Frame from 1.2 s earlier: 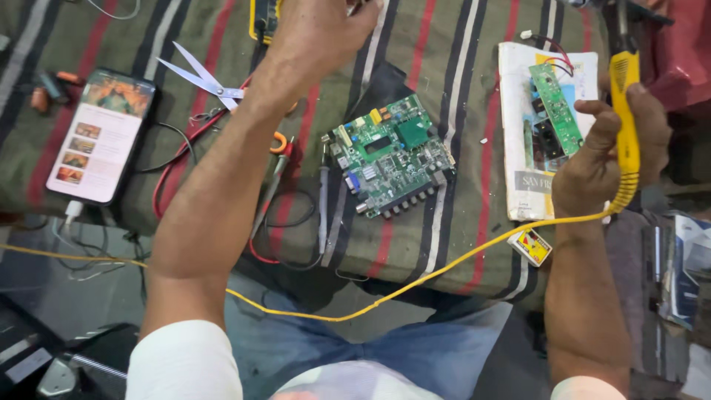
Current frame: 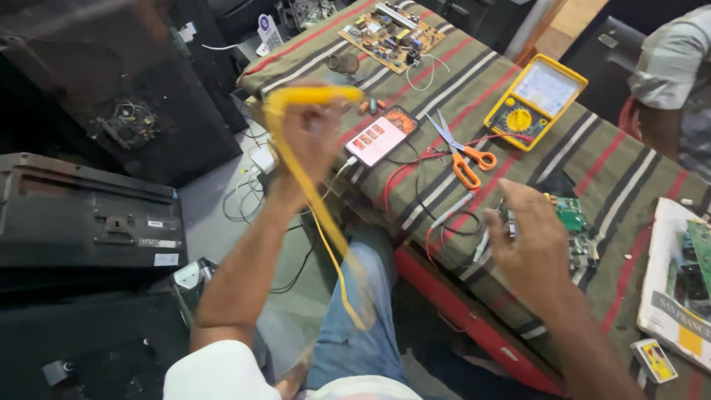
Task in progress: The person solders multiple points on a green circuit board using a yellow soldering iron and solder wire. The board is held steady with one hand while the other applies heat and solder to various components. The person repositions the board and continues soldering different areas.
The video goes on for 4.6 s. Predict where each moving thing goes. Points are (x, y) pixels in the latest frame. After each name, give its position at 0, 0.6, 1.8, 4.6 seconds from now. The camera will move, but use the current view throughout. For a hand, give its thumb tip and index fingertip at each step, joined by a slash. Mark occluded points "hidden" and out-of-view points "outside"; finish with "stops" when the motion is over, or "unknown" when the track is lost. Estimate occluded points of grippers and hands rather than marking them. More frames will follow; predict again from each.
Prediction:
yellow soldering iron: (328, 96) (274, 60) (304, 82) (304, 82)
small red and white box: hidden hidden (477, 176) (505, 179)
left hand: (341, 104)/(334, 95) (276, 40)/(268, 38) (506, 164)/(502, 153) outside
right hand: (486, 213)/(503, 182) (589, 259)/(602, 254) (504, 228)/(520, 196) (544, 238)/(576, 225)

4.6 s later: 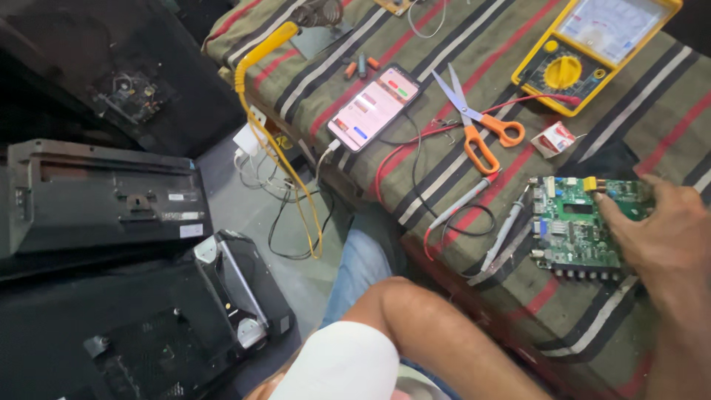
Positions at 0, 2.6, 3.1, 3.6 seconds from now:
right hand: (599, 200)/(645, 183) (593, 192)/(626, 170) (579, 182)/(618, 167) (565, 172)/(597, 159)

